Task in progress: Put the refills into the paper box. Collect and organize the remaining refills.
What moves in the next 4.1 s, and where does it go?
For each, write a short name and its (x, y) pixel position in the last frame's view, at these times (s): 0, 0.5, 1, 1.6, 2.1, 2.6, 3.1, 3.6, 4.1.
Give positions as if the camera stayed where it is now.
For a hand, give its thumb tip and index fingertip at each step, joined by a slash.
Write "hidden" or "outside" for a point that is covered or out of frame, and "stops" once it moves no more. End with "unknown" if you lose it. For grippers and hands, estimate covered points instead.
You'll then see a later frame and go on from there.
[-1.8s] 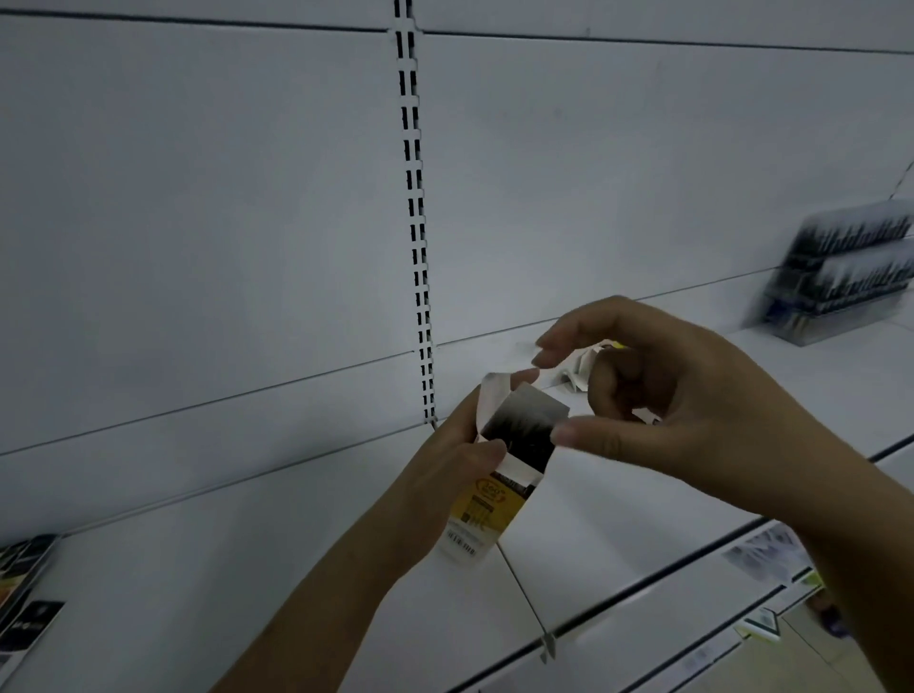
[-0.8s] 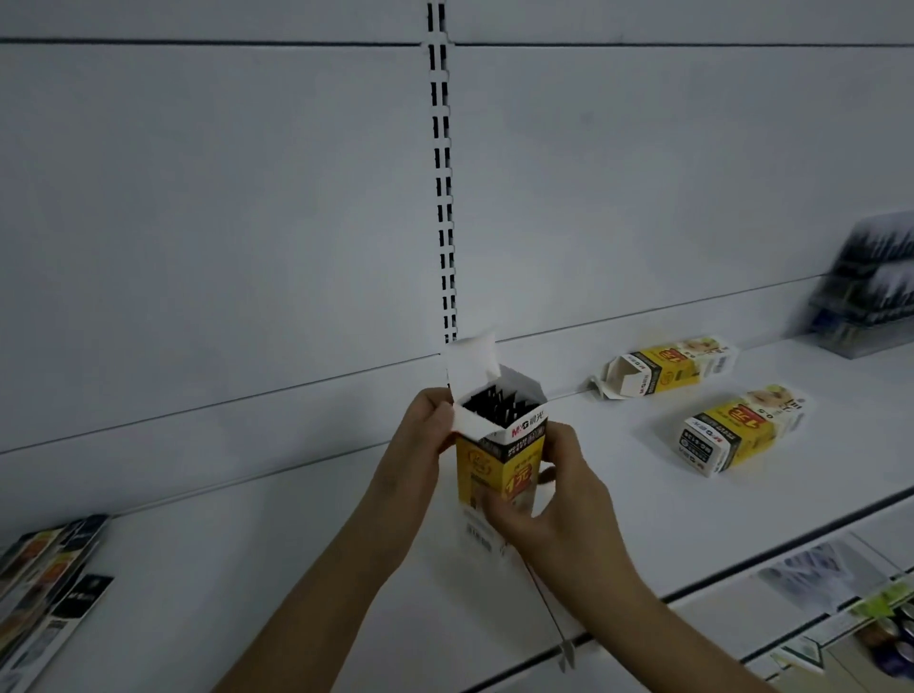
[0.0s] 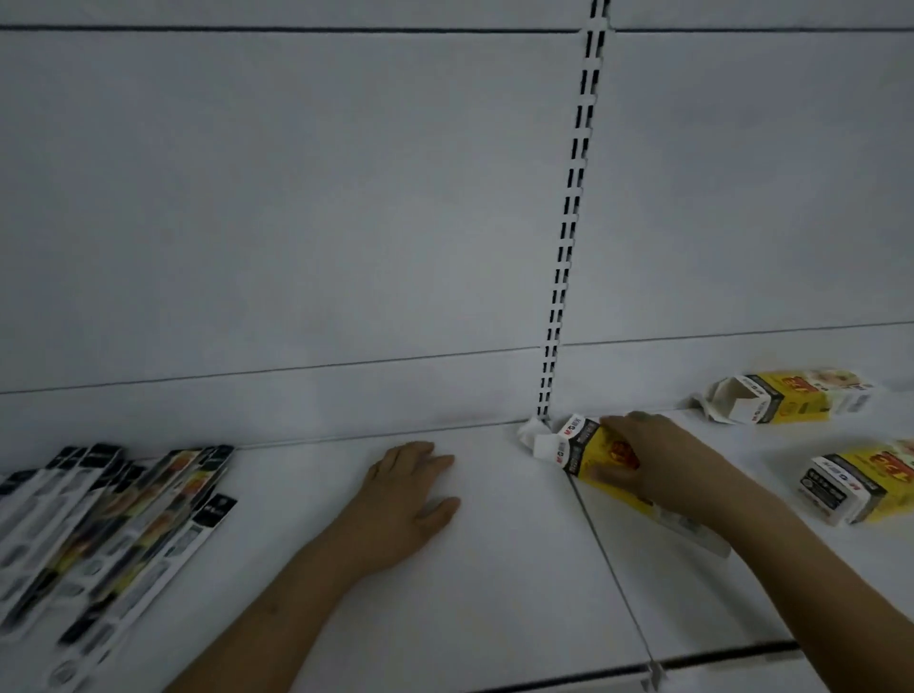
yellow and white paper refill box: (626, 472) (555, 442) stops
bunch of packaged pen refills: (150, 564) (150, 564) (141, 521) (201, 475) (197, 449) (196, 456) (169, 492) (153, 472) (344, 421)
left hand: (457, 498)/(451, 452) (170, 566)/(146, 541) (137, 559)/(135, 525) (137, 552)/(132, 590) (103, 553)/(127, 537) (153, 554)/(151, 531) (148, 448)/(150, 448) (163, 431)/(169, 431) (354, 411)/(360, 387)
right hand: (585, 466)/(595, 426) (259, 508)/(264, 462) (148, 493)/(176, 526) (194, 460)/(190, 476) (170, 438)/(155, 475) (162, 460)/(185, 471) (163, 511)/(177, 512) (157, 525)/(199, 498) (339, 478)/(375, 475)

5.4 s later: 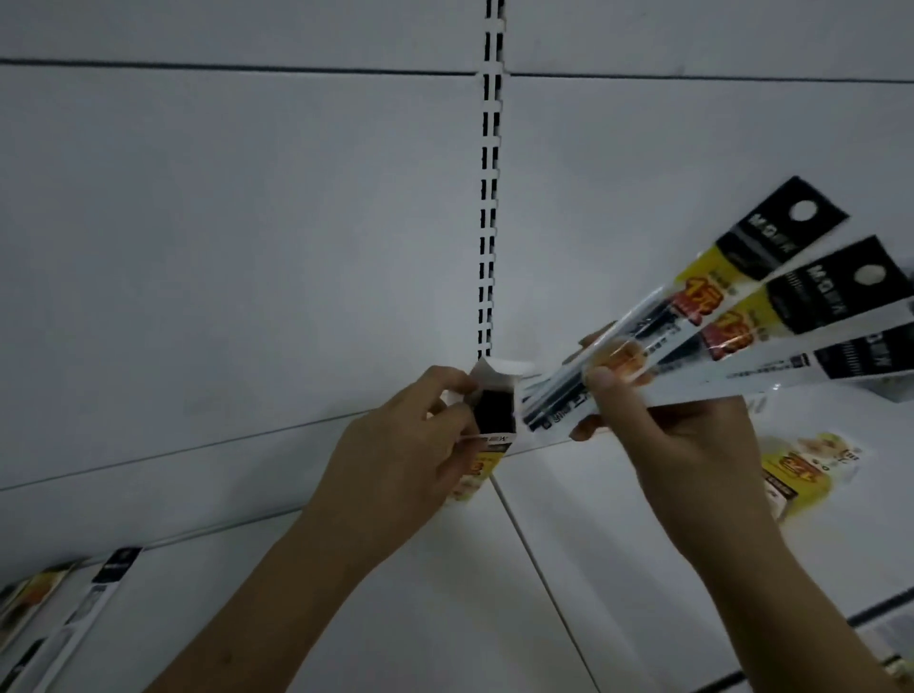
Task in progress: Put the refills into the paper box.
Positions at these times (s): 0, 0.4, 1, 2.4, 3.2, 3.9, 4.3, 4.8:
yellow and white paper refill box: (486, 436) (469, 437) (472, 447) (454, 444) (452, 449) (441, 470) (439, 468) (435, 455)
bunch of packaged pen refills: (721, 326) (621, 380) (613, 445) (465, 446) hidden hidden hidden hidden
left hand: (480, 445)/(474, 431) (476, 463)/(475, 457) (485, 489)/(471, 461) (468, 488)/(471, 479) (466, 491)/(475, 477) (447, 509)/(433, 456) (442, 507)/(423, 455) (440, 509)/(414, 467)
right hand: (600, 375)/(577, 378) (524, 381)/(531, 372) (497, 410)/(488, 434) (465, 482)/(458, 419) (527, 481)/(514, 463) (489, 474)/(491, 467) (467, 466)/(476, 457) (429, 493)/(458, 440)

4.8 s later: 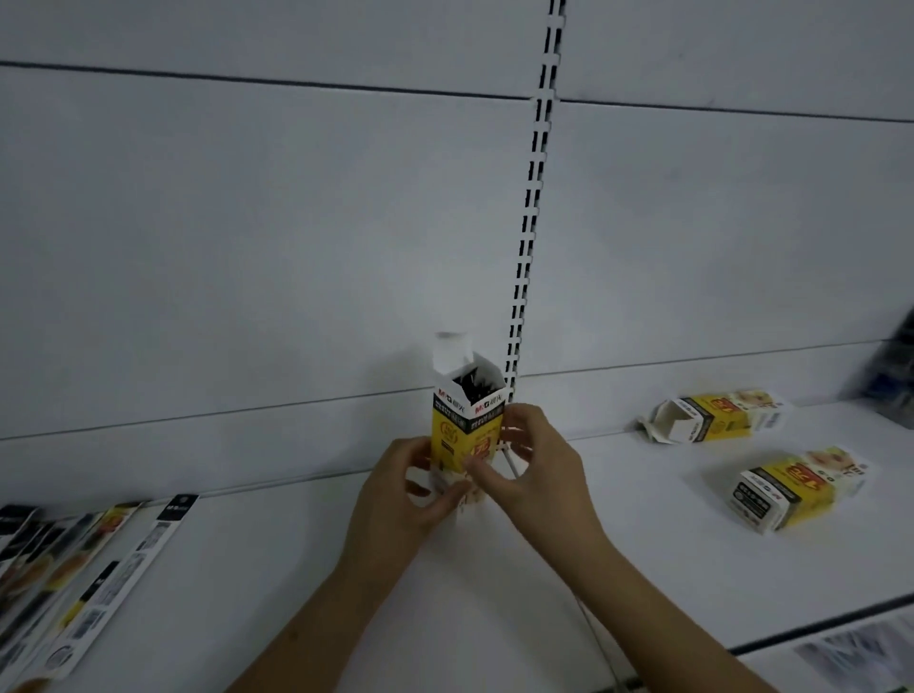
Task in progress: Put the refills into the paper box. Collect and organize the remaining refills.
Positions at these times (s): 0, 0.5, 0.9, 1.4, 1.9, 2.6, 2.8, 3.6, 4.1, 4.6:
yellow and white paper refill box: (467, 429) (512, 433) (486, 468) (341, 490) stops
bunch of packaged pen refills: (107, 586) (107, 586) (107, 586) (107, 586) (106, 615) (204, 512) stops
left hand: (467, 479)/(446, 441) (391, 541)/(390, 488) (319, 571)/(334, 526) outside (38, 688)/(45, 632) (61, 601)/(59, 592) (25, 619)/(37, 611) (0, 636)/outside outside (73, 547)/(81, 549)
right hand: (461, 460)/(489, 416) (520, 444)/(510, 376) (442, 465)/(438, 424) (73, 638)/(92, 593) (150, 559)/(130, 577) (176, 505)/(170, 516) (167, 514)/(164, 528) (163, 521)/(149, 529) (154, 532)/(149, 540) (156, 513)/(155, 532)

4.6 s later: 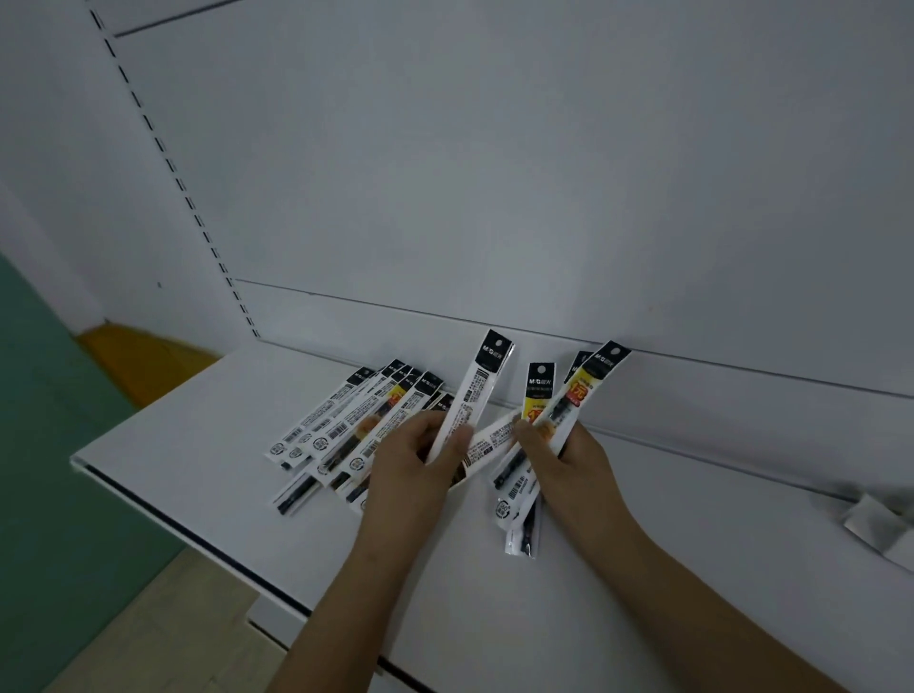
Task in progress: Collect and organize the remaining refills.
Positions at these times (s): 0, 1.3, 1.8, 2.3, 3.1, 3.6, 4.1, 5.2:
bunch of packaged pen refills: (544, 440) (477, 442) (567, 384) (573, 397) (563, 430) (544, 432) (545, 437) (574, 460)
left hand: (465, 424)/(470, 428) (444, 431)/(452, 430) (505, 404)/(530, 404) (555, 478)/(534, 425) (594, 448)/(579, 406) (571, 420)/(578, 395) (585, 434)/(590, 400) (606, 468)/(609, 412)
right hand: (521, 421)/(517, 439) (499, 449)/(480, 421) (549, 382)/(538, 397) (552, 379)/(549, 372) (526, 480)/(538, 457) (521, 497)/(554, 488) (520, 533)/(543, 484) (555, 519)/(567, 511)

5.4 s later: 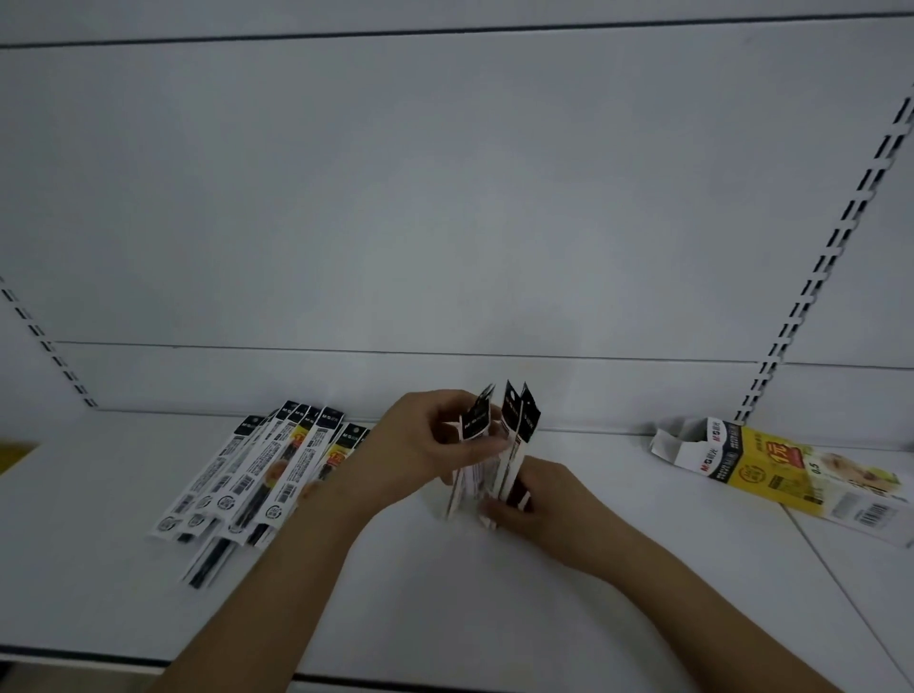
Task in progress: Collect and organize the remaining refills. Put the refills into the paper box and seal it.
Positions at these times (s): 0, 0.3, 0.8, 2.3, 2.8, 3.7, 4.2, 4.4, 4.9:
yellow and white paper refill box: (783, 474) (783, 474) (783, 474) (780, 464) (828, 467) outside outside outside outside
bunch of packaged pen refills: (493, 450) (500, 440) (481, 453) (884, 488) outside outside outside outside outside
left hand: (506, 438)/(506, 414) (478, 408)/(485, 400) (490, 435)/(487, 413) (705, 445)/(696, 433) (727, 443)/(729, 451) (913, 455)/(885, 394) outside outside/(913, 434) (885, 420)/(902, 387)
right hand: (482, 499)/(489, 503) (508, 472)/(499, 473) (456, 495)/(468, 477) (828, 500)/(821, 502) outside outside outside outside outside

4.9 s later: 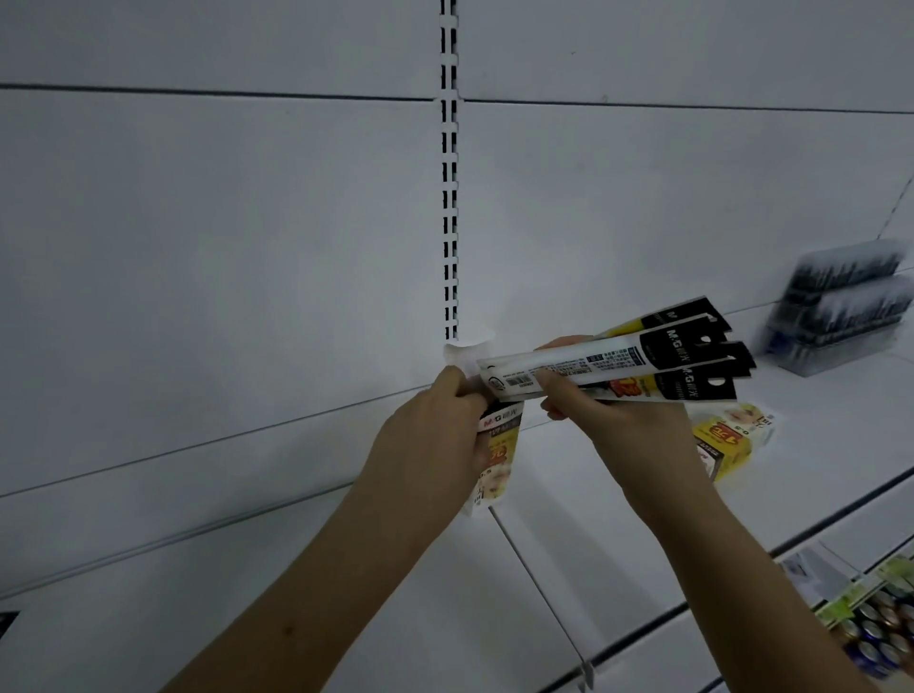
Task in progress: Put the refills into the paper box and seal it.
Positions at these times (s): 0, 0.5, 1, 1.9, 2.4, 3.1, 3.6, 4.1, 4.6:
yellow and white paper refill box: (490, 436) (493, 443) (506, 441) (499, 446) (494, 441) (493, 446) (484, 449) (467, 437) (465, 446)
bunch of packaged pen refills: (621, 364) (599, 356) (581, 341) (494, 362) (488, 383) hidden hidden hidden hidden
left hand: (491, 422)/(500, 390) (500, 434)/(505, 421) (506, 445)/(514, 426) (497, 434)/(512, 414) (496, 432)/(500, 411) (499, 477)/(480, 437) (492, 483)/(473, 439) (484, 476)/(460, 444) (487, 476)/(460, 433)
right hand: (543, 376)/(556, 375) (531, 382)/(529, 378) (527, 385)/(514, 362) (468, 372)/(490, 364) (476, 376)/(470, 375) (480, 386)/(473, 388) (480, 387)/(472, 393) (444, 398)/(476, 365) (466, 404)/(471, 373)

